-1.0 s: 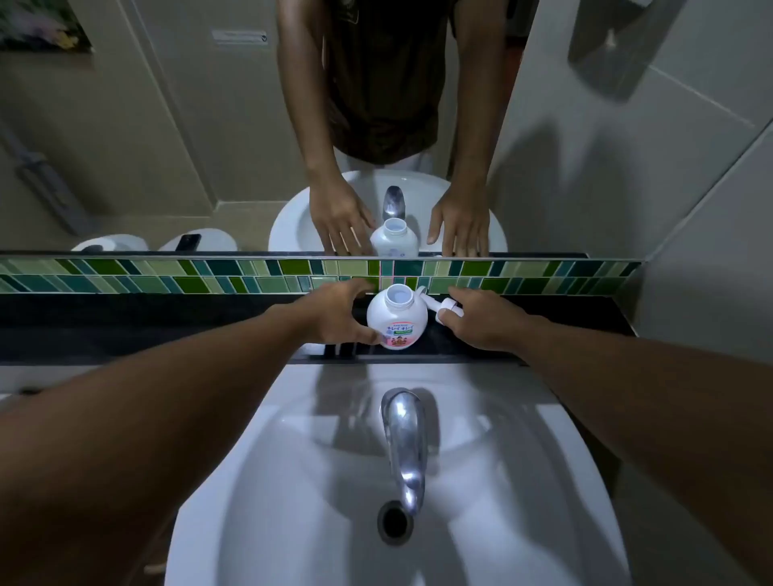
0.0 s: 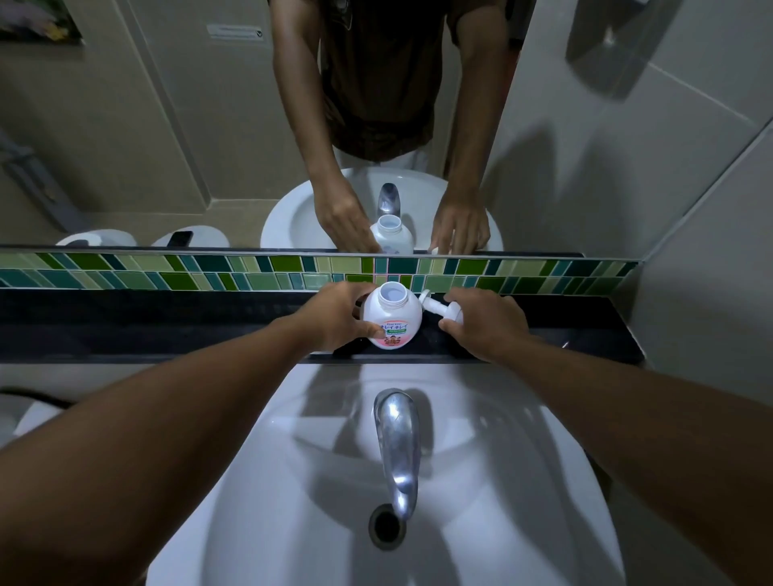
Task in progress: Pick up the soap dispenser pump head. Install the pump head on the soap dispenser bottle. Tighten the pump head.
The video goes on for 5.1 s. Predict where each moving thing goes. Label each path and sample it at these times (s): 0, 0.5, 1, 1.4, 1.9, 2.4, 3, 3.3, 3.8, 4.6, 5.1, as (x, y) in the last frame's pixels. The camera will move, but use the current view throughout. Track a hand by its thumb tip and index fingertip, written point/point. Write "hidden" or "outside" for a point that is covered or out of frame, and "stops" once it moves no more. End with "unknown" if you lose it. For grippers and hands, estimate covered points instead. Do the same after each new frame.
white soap pump head: (443, 309) (470, 249) (433, 194) (400, 238) (396, 278) stops
left hand: (382, 338)/(386, 296) (380, 338)/(385, 296) (381, 338)/(383, 298) (381, 337)/(383, 300) (382, 336)/(383, 301) (382, 336)/(385, 300) (381, 332)/(375, 308) (378, 336)/(378, 311) (380, 337)/(384, 305) stops
right hand: (440, 317)/(447, 296) (463, 270)/(480, 249) (419, 223)/(447, 211) (386, 263)/(413, 254) (385, 306)/(408, 297) (378, 307)/(417, 254) (365, 283)/(405, 288) (378, 287)/(414, 246) (379, 293)/(407, 290) (386, 303)/(393, 284) (379, 302)/(416, 273)

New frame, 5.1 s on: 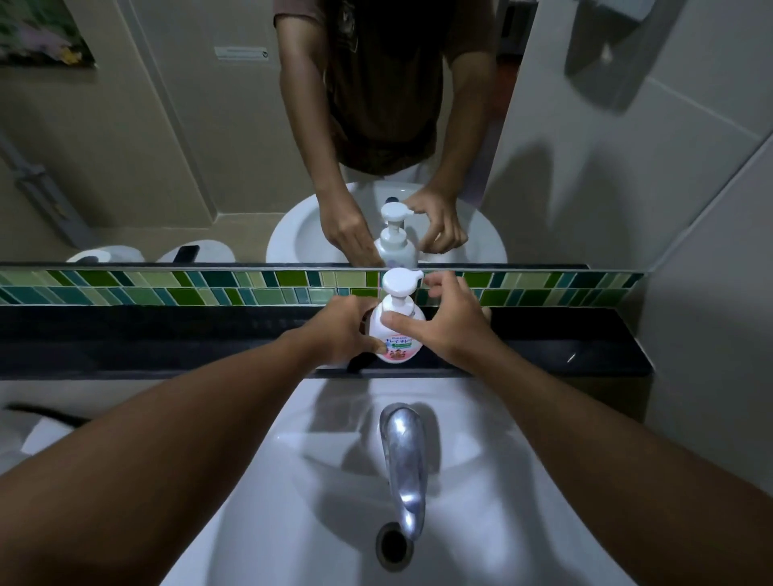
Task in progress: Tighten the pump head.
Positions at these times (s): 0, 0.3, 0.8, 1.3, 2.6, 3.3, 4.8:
right hand: (385, 317)/(421, 287) (396, 322)/(396, 291) (368, 311)/(413, 307) (394, 309)/(391, 287) (398, 301)/(397, 266) (393, 296)/(396, 270) (399, 344)/(419, 299)

